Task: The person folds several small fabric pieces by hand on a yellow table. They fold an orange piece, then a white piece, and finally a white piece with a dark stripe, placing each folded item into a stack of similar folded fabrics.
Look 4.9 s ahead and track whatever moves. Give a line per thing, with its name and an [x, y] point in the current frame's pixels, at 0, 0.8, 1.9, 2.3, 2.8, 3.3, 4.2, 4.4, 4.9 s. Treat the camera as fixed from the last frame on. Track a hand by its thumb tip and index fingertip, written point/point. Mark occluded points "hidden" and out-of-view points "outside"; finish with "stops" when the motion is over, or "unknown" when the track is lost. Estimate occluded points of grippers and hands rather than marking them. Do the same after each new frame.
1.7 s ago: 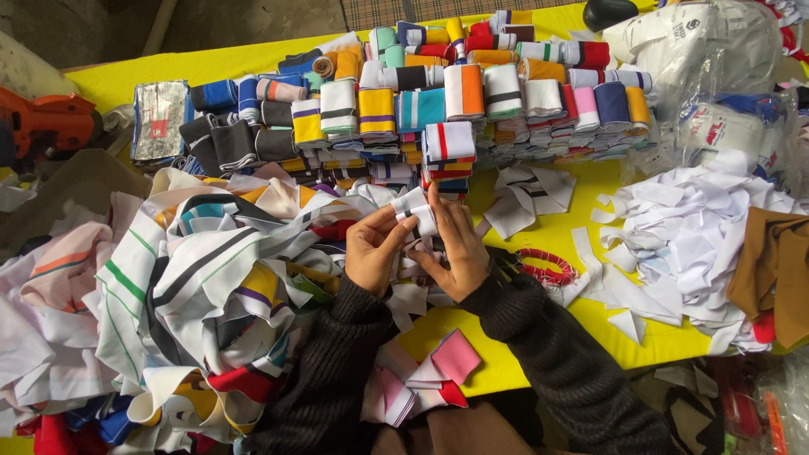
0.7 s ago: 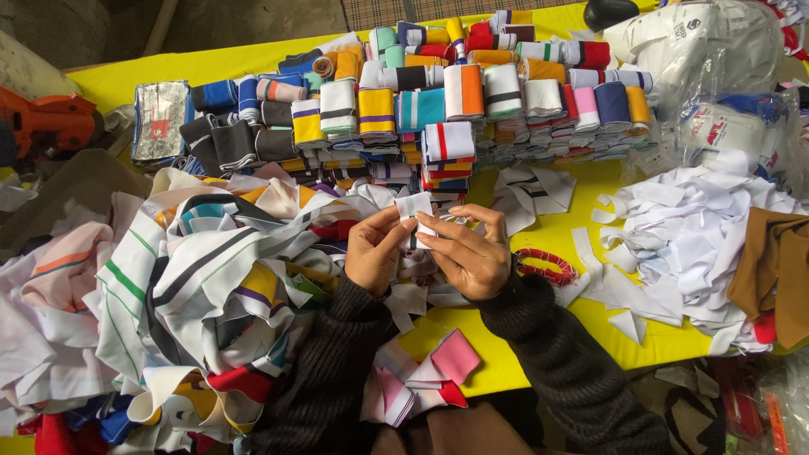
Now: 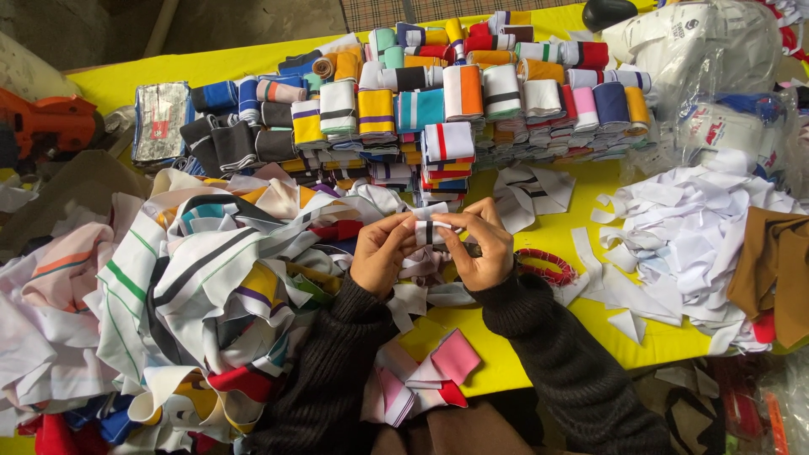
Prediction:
white fabric roll with black stripe: [429, 226] [421, 214] [414, 219] [424, 229] [415, 213] [420, 218] [432, 225] [432, 226] [426, 214]
left hand: [411, 223]/[422, 213] [418, 223]/[411, 201] [406, 221]/[410, 208] [406, 225]/[420, 218] [423, 225]/[425, 203] [418, 220]/[421, 202] [407, 222]/[427, 215] [408, 221]/[428, 215] [426, 226]/[427, 205]
right hand: [444, 225]/[435, 219] [438, 223]/[440, 202] [426, 245]/[416, 242] [438, 229]/[426, 221] [433, 230]/[427, 213] [433, 232]/[417, 219] [450, 224]/[440, 214] [449, 222]/[440, 213] [440, 225]/[443, 205]

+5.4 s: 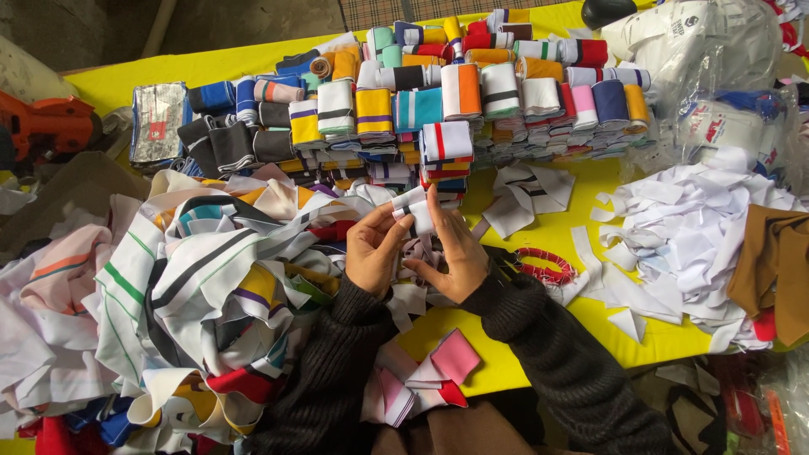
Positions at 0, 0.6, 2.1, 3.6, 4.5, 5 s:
white fabric roll with black stripe: [413, 210] [417, 215] [404, 209] [416, 229] [424, 221] [425, 218]
left hand: [412, 217]/[408, 197] [417, 224]/[415, 204] [409, 214]/[408, 190] [417, 217]/[424, 210] [429, 229]/[429, 213] [426, 226]/[409, 191]
right hand: [404, 262]/[431, 192] [433, 231]/[417, 230] [406, 257]/[422, 196] [432, 238]/[421, 238] [432, 230]/[435, 210] [440, 226]/[450, 215]

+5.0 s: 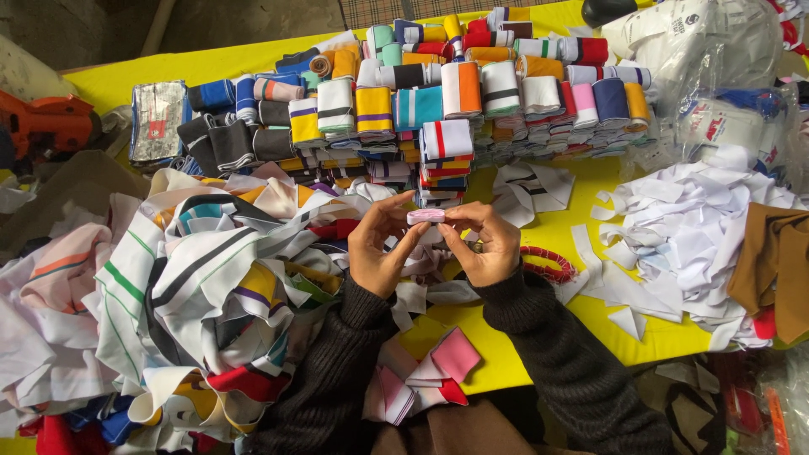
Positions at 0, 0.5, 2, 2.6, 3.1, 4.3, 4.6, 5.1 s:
white fabric roll with black stripe: [425, 217] [430, 110] [422, 98] stops
long white fabric strip with dark stripe: hidden hidden hidden [435, 196] [434, 228] [484, 197] [485, 220] [493, 198]
left hand: [426, 225]/[409, 191] [397, 209]/[396, 187] [356, 199]/[365, 184] [409, 216]/[408, 192] [425, 224]/[421, 235] [427, 224]/[430, 220] [427, 229]/[432, 226] [431, 226]/[436, 216]
right hand: [440, 225]/[450, 215] [449, 105]/[441, 104] [390, 259]/[396, 239] [496, 195]/[487, 196] [423, 224]/[428, 216] [514, 172]/[506, 176] [507, 173]/[499, 184] [500, 178]/[508, 174]

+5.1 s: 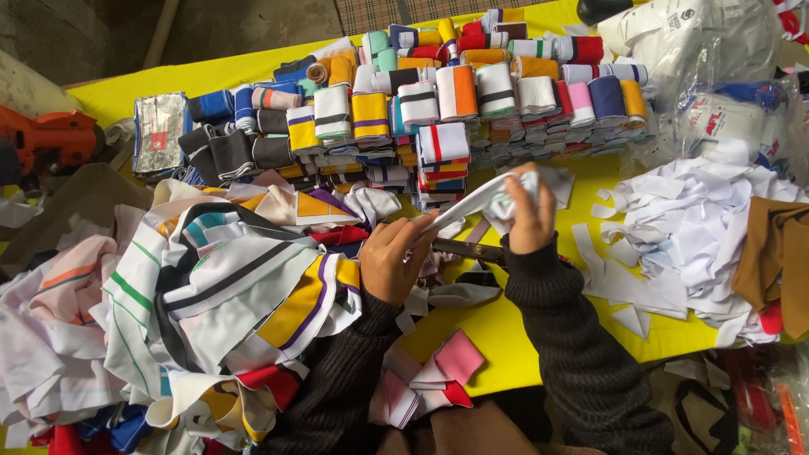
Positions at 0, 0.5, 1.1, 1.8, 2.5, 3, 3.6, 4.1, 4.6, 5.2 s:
long white fabric strip with dark stripe: [493, 200] [461, 234] [479, 211] [497, 196] [453, 234] [439, 234] [413, 241] [419, 226] [425, 240] [447, 234]
left hand: [431, 230]/[436, 219] [431, 234]/[436, 231] [420, 229]/[418, 234] [429, 238]/[414, 235] [428, 232]/[420, 223] [445, 252]/[424, 242] [398, 215]/[409, 227] [382, 215]/[404, 189] [411, 236]/[417, 256] [448, 252]/[455, 234]
right hand: [499, 180]/[508, 175] [438, 248]/[433, 236] [465, 206]/[463, 199] [533, 173]/[525, 182] [453, 229]/[444, 208] [451, 223]/[429, 187] [431, 279]/[419, 209] [424, 251]/[417, 244] [448, 229]/[422, 221] [448, 198]/[430, 203]

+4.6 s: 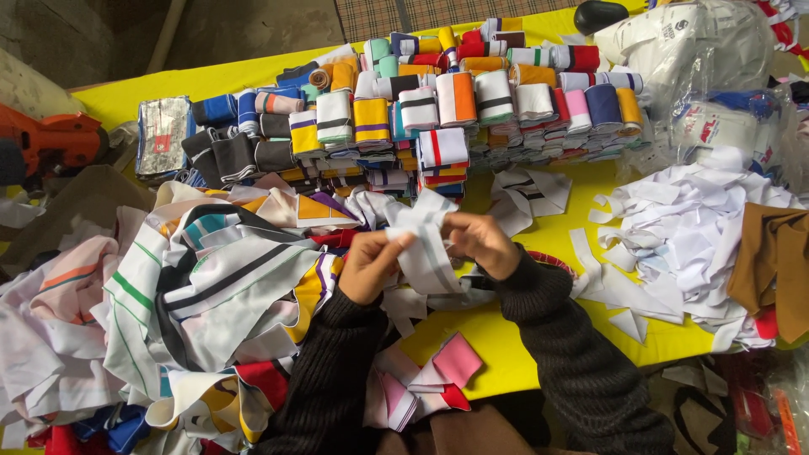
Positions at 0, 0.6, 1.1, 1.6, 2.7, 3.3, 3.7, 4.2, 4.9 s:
long white fabric strip with dark stripe: [425, 243] [446, 237] [437, 242] [409, 235] [412, 225] stops
left hand: [411, 239]/[417, 259] [448, 255]/[455, 238] [444, 257]/[449, 252] [394, 220]/[403, 217] [406, 232]/[408, 216] [411, 231]/[410, 208] [413, 233]/[411, 207] [409, 230]/[403, 201] [414, 226]/[419, 218]
right hand: [448, 232]/[422, 225] [448, 201]/[430, 207] [461, 209]/[434, 232] [434, 242]/[412, 218] [428, 227]/[434, 224] [426, 231]/[436, 220] [425, 232]/[434, 219] [425, 238]/[414, 234] [430, 226]/[428, 222]

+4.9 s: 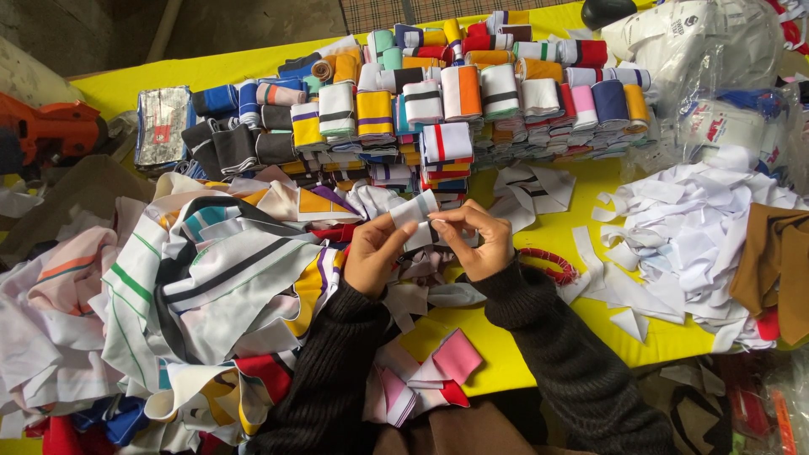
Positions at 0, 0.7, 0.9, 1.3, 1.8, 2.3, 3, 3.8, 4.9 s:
left hand: [417, 222]/[422, 214] [413, 224]/[422, 209] [418, 227]/[425, 209] [415, 226]/[419, 207] [411, 218]/[414, 201] [396, 220]/[409, 210] [412, 215]/[417, 203] [400, 215]/[413, 204] [396, 211]/[400, 198]
right hand: [435, 222]/[432, 218] [440, 218]/[443, 211] [440, 217]/[444, 213] [430, 223]/[431, 214] [430, 237]/[419, 233] [430, 227]/[427, 221] [430, 221]/[427, 211] [432, 225]/[427, 218] [405, 264]/[425, 190]

